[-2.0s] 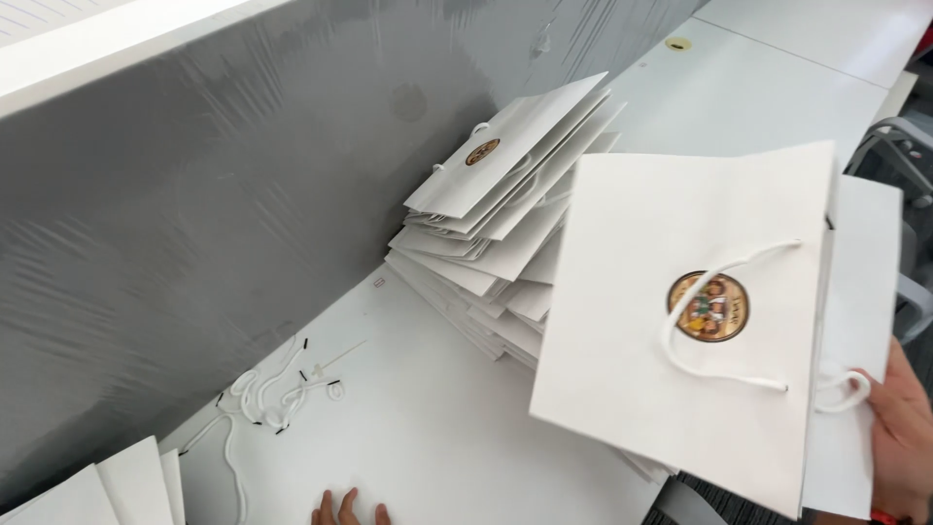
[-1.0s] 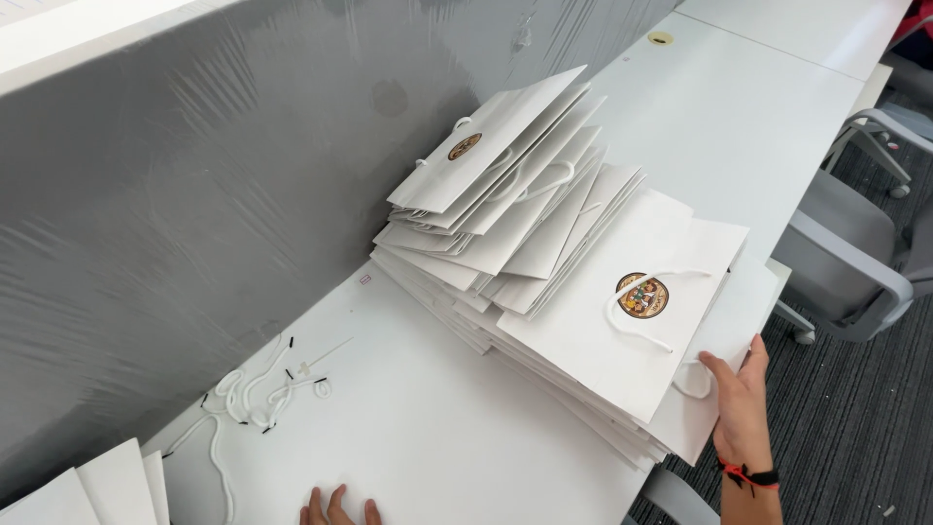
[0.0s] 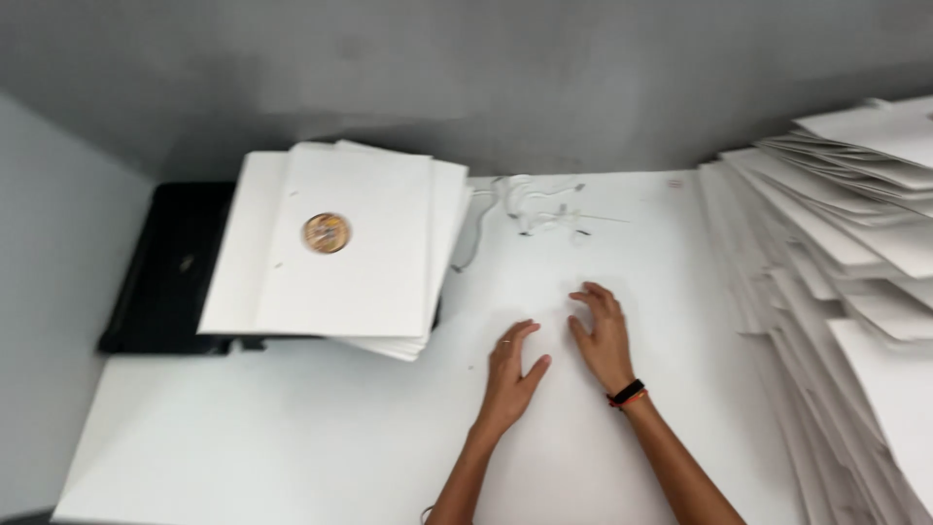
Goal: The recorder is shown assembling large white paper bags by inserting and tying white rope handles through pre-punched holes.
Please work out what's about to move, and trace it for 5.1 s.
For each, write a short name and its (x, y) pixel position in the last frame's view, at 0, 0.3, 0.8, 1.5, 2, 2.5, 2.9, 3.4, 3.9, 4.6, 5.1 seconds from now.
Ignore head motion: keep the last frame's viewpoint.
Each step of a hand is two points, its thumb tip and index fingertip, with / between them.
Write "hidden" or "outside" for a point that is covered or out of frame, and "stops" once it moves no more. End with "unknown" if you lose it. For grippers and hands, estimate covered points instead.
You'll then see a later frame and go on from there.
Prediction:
stack of flat white paper bags without handles: (338, 248) (338, 248) (338, 252) (518, 429) (550, 427) (536, 430) stops
white paper bag with round logo: (324, 238) (324, 238) (324, 243) (540, 415) (575, 412) (569, 422) (571, 431) (577, 408) (575, 390) stops
white rope handle with black tips: hidden (519, 227) (528, 240) (591, 258) (635, 285) (636, 348) (638, 354) (618, 322) (603, 306) (608, 307) (647, 340)
left hand: (544, 356)/(531, 324) (437, 365)/(432, 345) (383, 341)/(400, 338) outside/(442, 512) (474, 523)/(454, 506) (594, 392)/(593, 375) (596, 387)/(594, 384) (587, 353)/(580, 350) (563, 334)/(572, 332) (576, 343)/(585, 338) (565, 353)/(560, 311)
right hand: (570, 320)/(569, 297) (526, 264)/(515, 238) (542, 267)/(532, 252) (615, 257)/(612, 247) (645, 269)/(648, 265) (623, 386)/(622, 376) (613, 390)/(610, 379) (604, 366)/(609, 363) (586, 346)/(587, 341) (587, 345)/(589, 341) (654, 345)/(656, 335)

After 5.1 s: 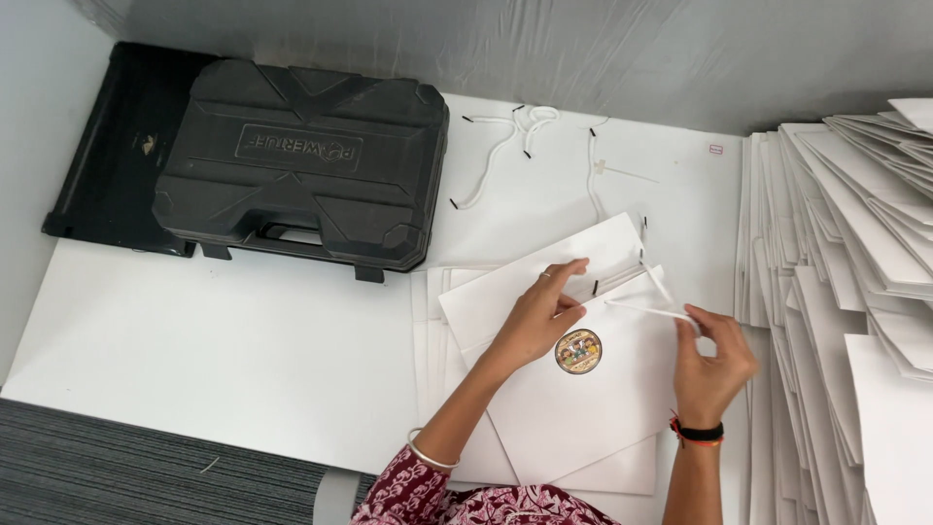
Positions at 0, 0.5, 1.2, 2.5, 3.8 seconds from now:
white rope handle with black tips: (674, 312) (674, 332) (618, 340) (597, 341) (591, 325)
left hand: (582, 309)/(587, 263) (526, 338)/(528, 324) (527, 329)/(525, 322) (526, 320)/(530, 317) (518, 322)/(531, 324)
right hand: (679, 319)/(685, 308) (689, 326)/(647, 352) (631, 354)/(628, 329) (555, 383)/(564, 354) (539, 346)/(538, 341)

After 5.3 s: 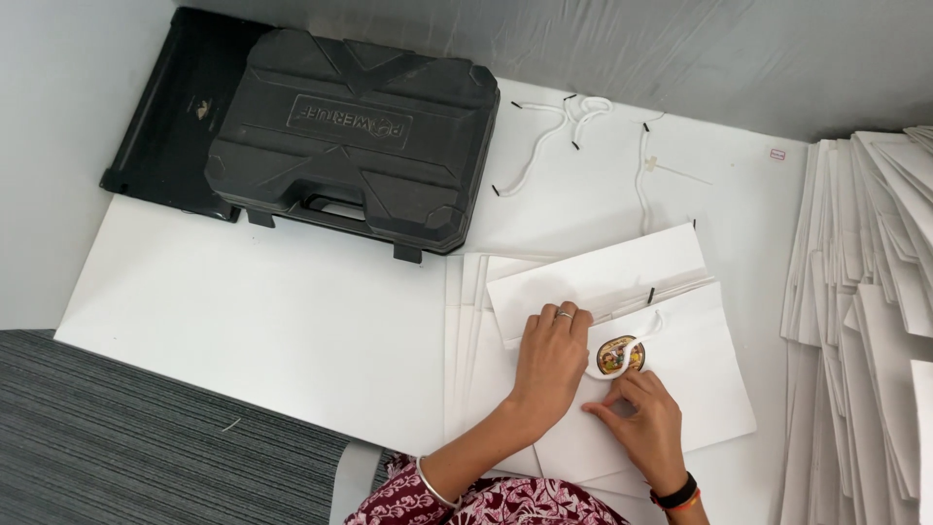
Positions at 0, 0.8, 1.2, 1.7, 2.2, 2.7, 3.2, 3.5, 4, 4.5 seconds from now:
white paper bag with round logo: (620, 354) (622, 333) (606, 323) (608, 316) (580, 310) (571, 311) (570, 315) stops
white rope handle with black tips: (621, 365) (663, 347) hidden hidden hidden (499, 295) (497, 299) (499, 300) (497, 294) hidden
white rope handle with black tips: (641, 187) (641, 187) (641, 187) (641, 187) (641, 172) (649, 261) (651, 269) (657, 272) (712, 261) (632, 274)
left hand: (576, 349)/(582, 324) (600, 352)/(615, 338) (595, 333)/(606, 313) (620, 335)/(630, 317) (600, 336)/(634, 317) (618, 342)/(600, 334) (613, 344)/(600, 336) (596, 353)/(576, 358) (605, 363)/(597, 351) (535, 299)/(548, 287)
right hand: (587, 407)/(614, 405) (545, 431)/(546, 418) (563, 431)/(578, 429) (631, 147)/(633, 133) (662, 135)/(662, 131) (633, 315)/(624, 311) (619, 335)/(612, 330) (626, 328)/(615, 316) (733, 221)/(709, 228) (639, 263)/(630, 258)

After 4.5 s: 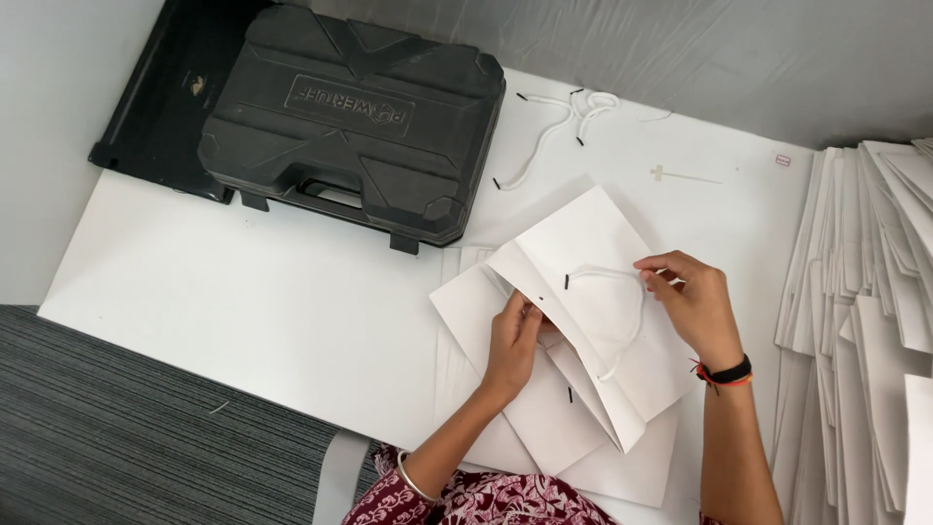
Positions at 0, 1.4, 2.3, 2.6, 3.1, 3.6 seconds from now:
white paper bag with round logo: (571, 328) (567, 338) (575, 335) (570, 328) (591, 342) (600, 351)
white rope handle with black tips: hidden hidden hidden hidden (543, 328) (579, 319)
white rope handle with black tips: (640, 284) hidden (610, 267) (676, 269) (720, 271) (694, 293)
left hand: (539, 304)/(553, 292) (533, 302)/(552, 303) (556, 329)/(544, 351) (601, 389)/(595, 368) (615, 432)/(606, 377) (611, 422)/(633, 364)
right hand: (647, 273)/(638, 267) (554, 308)/(537, 292) (618, 251)/(613, 250) (683, 269)/(680, 265) (733, 269)/(734, 270) (691, 332)/(699, 315)

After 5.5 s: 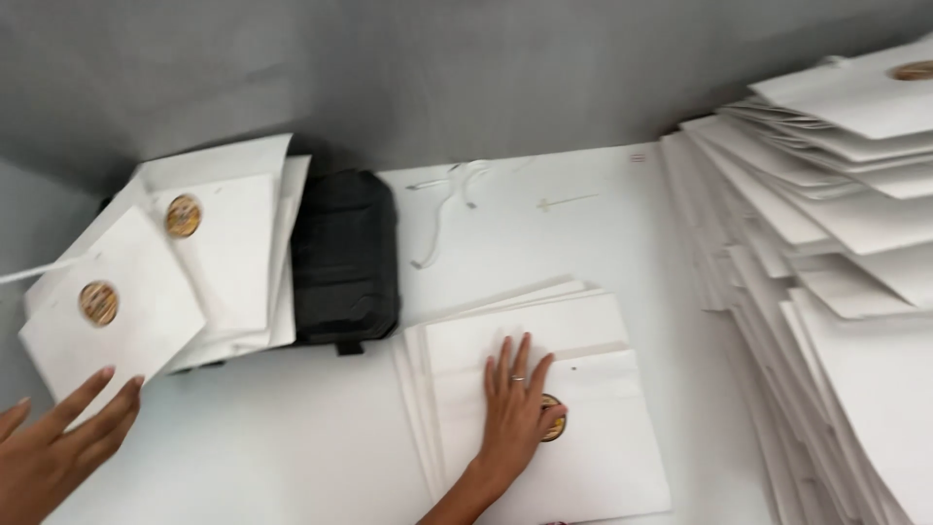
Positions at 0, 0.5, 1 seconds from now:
left hand: (565, 405)/(543, 354) (559, 400)/(542, 356) (560, 360)/(546, 335)

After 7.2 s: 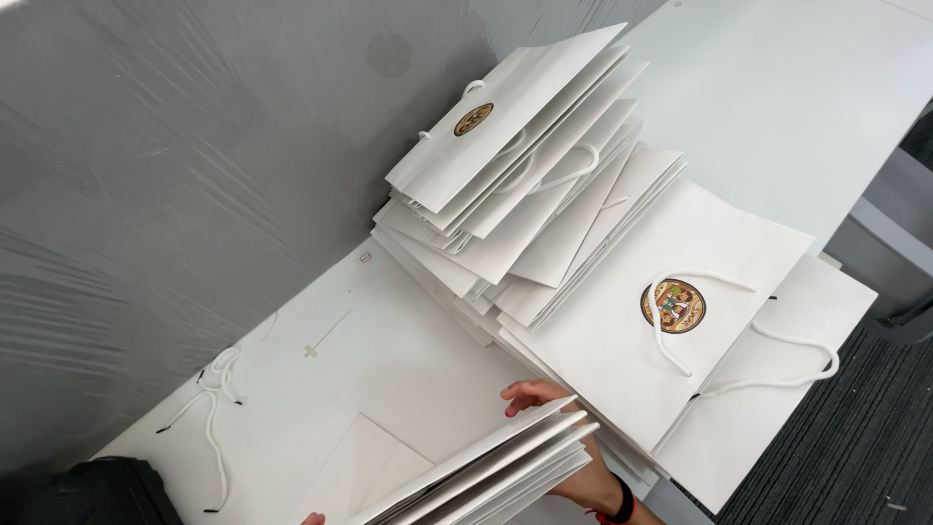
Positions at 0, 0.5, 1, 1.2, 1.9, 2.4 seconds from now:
stack of flat white paper bags without handles: (466, 474) (480, 460) (451, 479) (470, 481) (355, 523) outside
right hand: (517, 490)/(520, 393) (586, 495)/(565, 391) (591, 454)/(579, 386) (579, 460)/(565, 396) (396, 436)/(414, 383) (334, 470)/(333, 428)

